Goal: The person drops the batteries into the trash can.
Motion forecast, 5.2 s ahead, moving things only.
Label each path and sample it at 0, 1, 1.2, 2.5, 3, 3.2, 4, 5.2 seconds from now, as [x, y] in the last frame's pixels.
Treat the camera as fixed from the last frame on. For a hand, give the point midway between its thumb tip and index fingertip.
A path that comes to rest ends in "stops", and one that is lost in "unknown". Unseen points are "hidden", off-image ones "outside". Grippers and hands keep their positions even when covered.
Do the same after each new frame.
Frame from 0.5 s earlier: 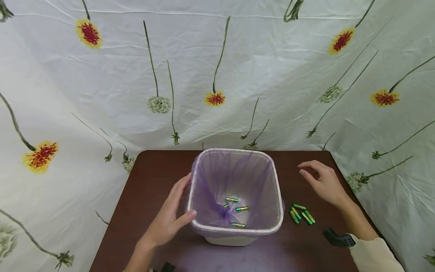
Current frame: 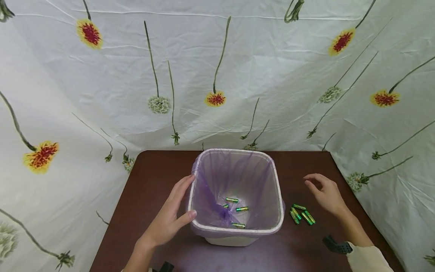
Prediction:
green and gold battery: [310, 217] [310, 217] [310, 215] [314, 209] [313, 199] [313, 195] [303, 175] [265, 165]
right hand: [295, 180] [300, 207] [300, 211] [300, 207] [299, 198] [299, 194] [289, 175] [251, 168]

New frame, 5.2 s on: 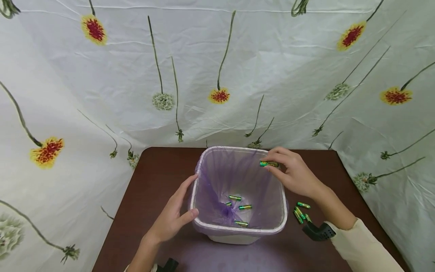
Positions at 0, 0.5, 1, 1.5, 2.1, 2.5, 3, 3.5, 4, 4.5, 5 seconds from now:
green and gold battery: [269, 164] [227, 197] stops
right hand: [254, 166] [243, 161] [260, 162] [277, 166] [294, 173] [299, 180] [302, 189] [300, 206] [301, 222] [304, 221] [306, 220]

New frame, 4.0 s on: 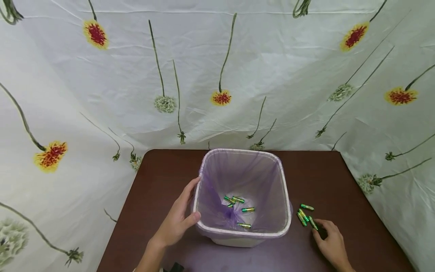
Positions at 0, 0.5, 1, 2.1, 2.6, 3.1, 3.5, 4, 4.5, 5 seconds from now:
green and gold battery: [313, 223] [316, 222] [318, 222] [321, 206] [318, 198] [312, 186] [304, 176] [286, 168] [264, 165] [236, 221]
right hand: [304, 224] [308, 223] [310, 222] [312, 207] [309, 199] [303, 186] [295, 177] [278, 169] [255, 167] [265, 161]

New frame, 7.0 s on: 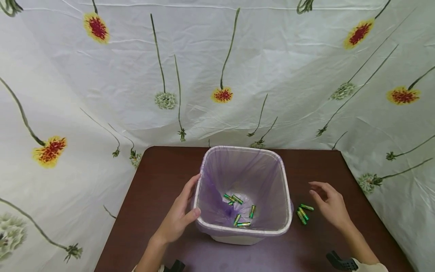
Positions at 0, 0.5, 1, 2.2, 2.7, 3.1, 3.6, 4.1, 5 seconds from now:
green and gold battery: [307, 207] [307, 207] [307, 207] [310, 206] [312, 199] [312, 196] [311, 189] [309, 177] [280, 163]
right hand: [301, 187] [301, 195] [299, 202] [301, 205] [301, 199] [301, 196] [300, 189] [298, 177] [269, 165]

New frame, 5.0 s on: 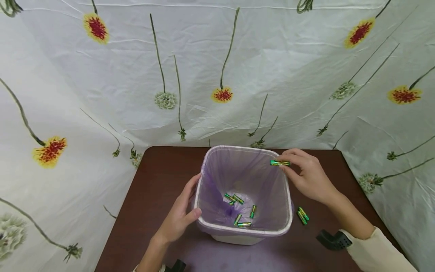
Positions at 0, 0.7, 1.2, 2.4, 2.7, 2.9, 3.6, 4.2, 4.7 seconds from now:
green and gold battery: [280, 163] [261, 164] [243, 200] stops
right hand: [269, 165] [249, 167] [255, 163] [290, 180] [290, 189] [292, 196] [296, 209] stops

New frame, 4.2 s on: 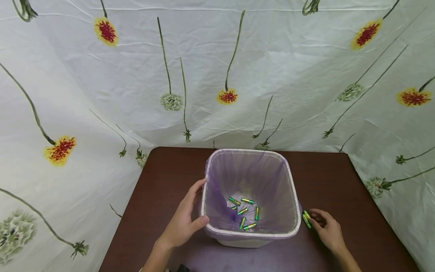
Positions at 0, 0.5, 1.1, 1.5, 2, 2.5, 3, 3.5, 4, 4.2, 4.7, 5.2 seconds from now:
green and gold battery: [309, 217] [309, 216] [311, 217] [312, 215] [314, 213] [316, 210] [316, 206] [316, 204] [316, 201] [316, 201] [316, 198] [317, 197]
right hand: [301, 214] [301, 216] [301, 216] [303, 214] [305, 213] [306, 210] [306, 206] [306, 203] [306, 201] [306, 200] [307, 198] [307, 196]

